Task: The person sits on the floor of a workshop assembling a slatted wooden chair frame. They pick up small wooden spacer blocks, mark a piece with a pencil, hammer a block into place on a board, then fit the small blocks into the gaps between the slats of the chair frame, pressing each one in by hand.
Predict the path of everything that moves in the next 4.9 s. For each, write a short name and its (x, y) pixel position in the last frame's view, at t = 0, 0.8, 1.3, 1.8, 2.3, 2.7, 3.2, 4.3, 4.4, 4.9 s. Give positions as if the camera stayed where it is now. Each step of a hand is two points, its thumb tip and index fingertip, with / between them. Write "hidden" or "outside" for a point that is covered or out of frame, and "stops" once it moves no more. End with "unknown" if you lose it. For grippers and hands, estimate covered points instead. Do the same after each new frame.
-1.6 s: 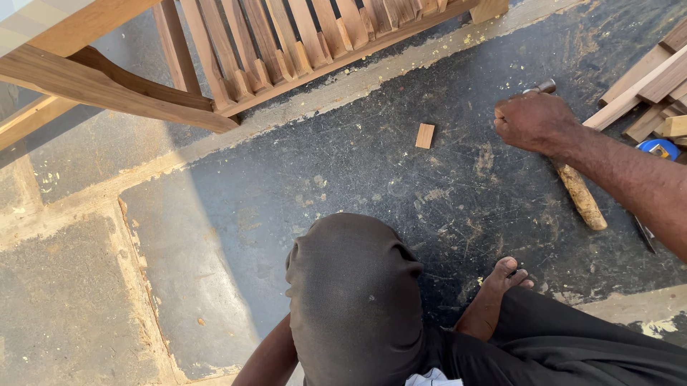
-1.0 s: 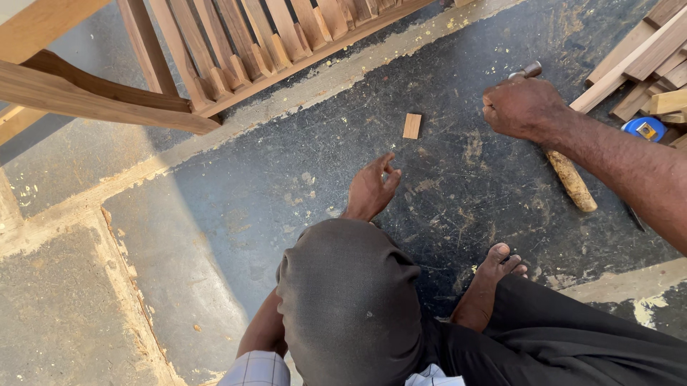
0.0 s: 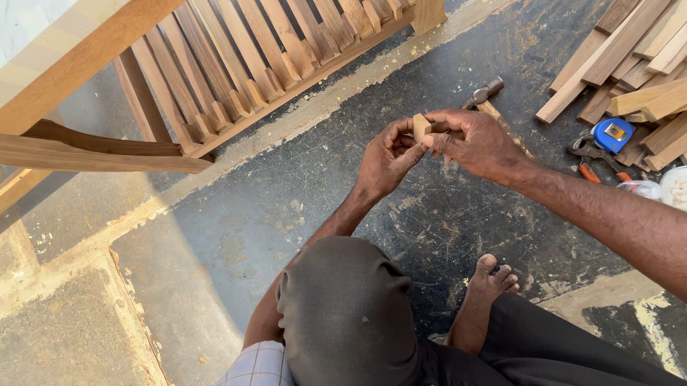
small wooden spacer block: (422, 128) (399, 138) (348, 145) (337, 129) (385, 131) (381, 131) (376, 132) hidden hidden hidden
left hand: (425, 147)/(417, 126) (404, 151)/(400, 134) (355, 147)/(351, 143) (348, 140)/(344, 138) (391, 142)/(385, 135) (400, 160)/(377, 119) (400, 153)/(383, 117) (389, 134)/(388, 121) stops
right hand: (430, 142)/(426, 118) (418, 145)/(417, 128) (382, 22)/(396, 17) outside (406, 138)/(410, 132) (399, 146)/(404, 135) (392, 145)/(398, 134) (395, 146)/(399, 139) stops

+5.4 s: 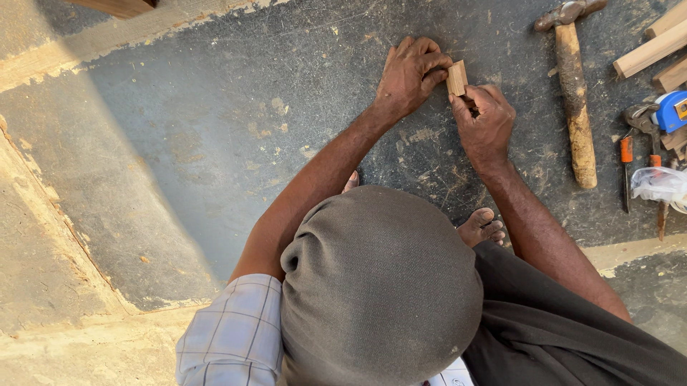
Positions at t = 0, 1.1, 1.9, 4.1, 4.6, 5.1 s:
small wooden spacer block: (457, 78) (458, 79) (463, 71) (474, 94) stops
blue pen: hidden hidden hidden hidden outside (651, 296)
left hand: (447, 75)/(449, 64) (447, 74)/(449, 63) (452, 69)/(456, 55) (430, 81)/(436, 60) outside outside
right hand: (452, 98)/(462, 91) (452, 99)/(462, 91) (456, 92)/(466, 88) outside outside (643, 275)/(637, 257)

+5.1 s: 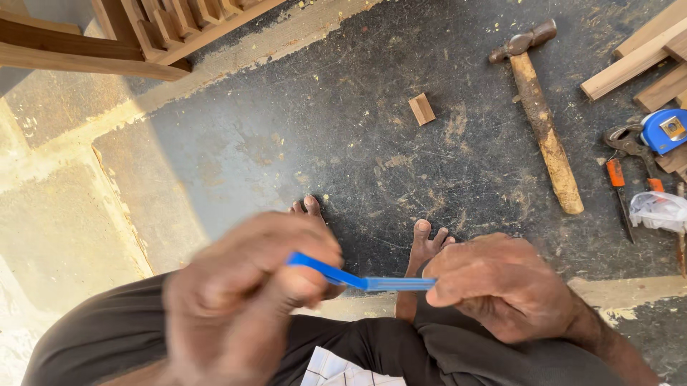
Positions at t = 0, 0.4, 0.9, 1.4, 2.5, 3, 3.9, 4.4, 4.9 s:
small wooden spacer block: (423, 108) (423, 108) (418, 99) (413, 90) (414, 87) (410, 92) (413, 97) (416, 98) (419, 91)
blue pen: (386, 284) (498, 152) (439, 89) (416, 83) (416, 81) (423, 90) (421, 95) (423, 94) (425, 90)
left hand: (328, 272)/(337, 245) (341, 227)/(357, 212) (403, 106)/(393, 108) (409, 104)/(396, 94) (415, 104)/(409, 95) (412, 117)/(410, 107) (396, 91)/(406, 103) (404, 91)/(399, 94) (409, 85)/(408, 87)
right hand: (460, 279)/(452, 259) (504, 160)/(496, 149) (415, 97)/(421, 98) (398, 93)/(404, 90) (394, 92)/(402, 90) (397, 91)/(405, 90) (392, 96)/(400, 95) (395, 100)/(403, 96) (399, 93)/(406, 92)

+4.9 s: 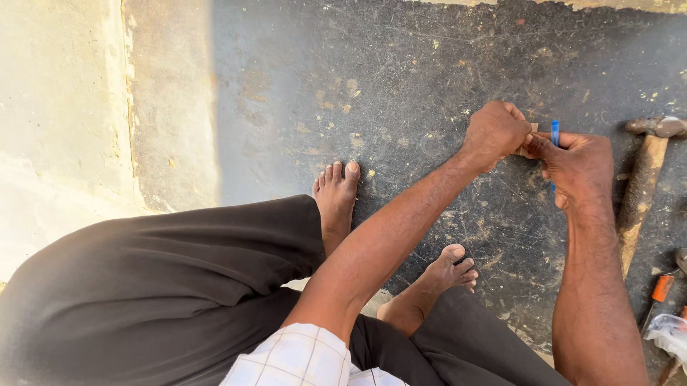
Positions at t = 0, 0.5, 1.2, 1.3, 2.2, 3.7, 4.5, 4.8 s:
small wooden spacer block: (528, 139) (525, 138) (503, 154) (505, 154) (507, 151) (549, 241) outside outside
blue pen: (555, 148) (554, 159) (557, 171) (551, 167) (549, 169) hidden (531, 286) (531, 286)
left hand: (525, 129)/(522, 130) (523, 137)/(523, 125) (503, 151)/(491, 129) (504, 151)/(491, 129) (510, 150)/(494, 125) (527, 204)/(524, 201) outside outside
right hand: (526, 137)/(530, 138) (522, 151)/(526, 145) (551, 170)/(551, 161) (543, 167)/(542, 158) (535, 175)/(533, 163) (534, 253)/(562, 248) outside outside

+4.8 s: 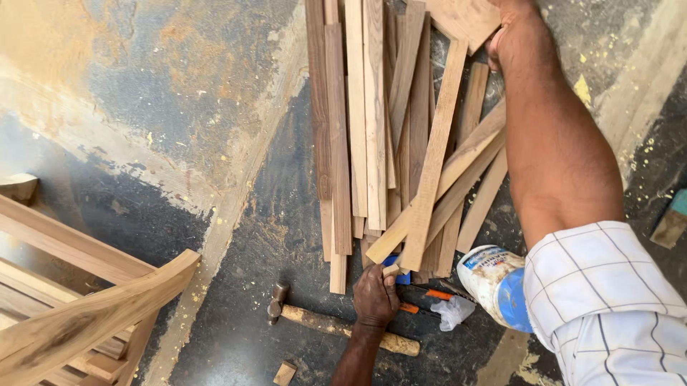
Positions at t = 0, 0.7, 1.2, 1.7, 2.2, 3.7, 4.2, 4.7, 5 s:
small wooden spacer block: (391, 269) (391, 281) outside outside outside hidden outside outside hidden
plywood board printed GOLD: (464, 19) (669, 324) outside outside outside stops
chisel with wooden handle and teal neck: (678, 206) (678, 206) hidden hidden hidden hidden hidden hidden (223, 357)
left hand: (392, 269)/(383, 259) (391, 285)/(379, 271) outside outside outside outside unknown
right hand: (464, 5)/(478, 11) (683, 352)/outside outside outside outside unknown

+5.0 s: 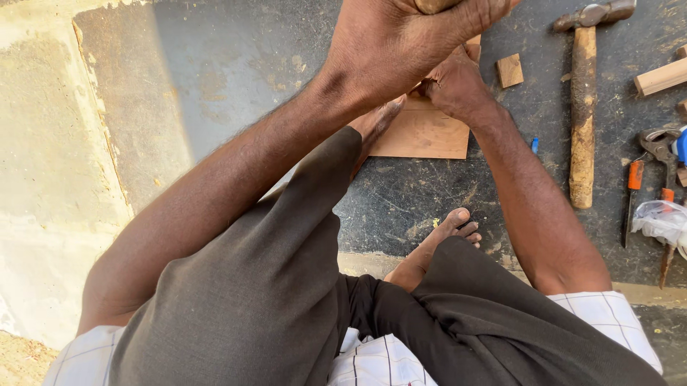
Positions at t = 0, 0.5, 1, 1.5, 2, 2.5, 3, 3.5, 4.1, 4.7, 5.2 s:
chisel with wooden handle and teal neck: (435, 5) (437, 32) (421, 37) (414, 44) (444, 7) (428, 27) (426, 44) (444, 10) (443, 24) (434, 24) (426, 34)
hammer with wooden handle: (583, 109) (582, 90) (585, 101) hidden hidden hidden hidden (658, 86) (557, 64) (587, 101) hidden
left hand: (482, 21)/(475, 30) (475, 46)/(465, 39) (454, 57)/(445, 49) (449, 70)/(436, 65) (467, 31)/(456, 20) (459, 49)/(451, 39) (451, 64)/(445, 54) (468, 39)/(464, 23) (471, 46)/(465, 31) (460, 49)/(455, 29) (454, 55)/(443, 52)
right hand: (409, 90)/(408, 75) (574, 101)/(621, 76) (604, 92)/(636, 14) (544, 111)/outside (592, 104)/outside (571, 105)/outside (522, 110)/(521, 7) (616, 82)/outside (608, 89)/(621, 24) (576, 95)/(588, 26) (556, 107)/(571, 30)

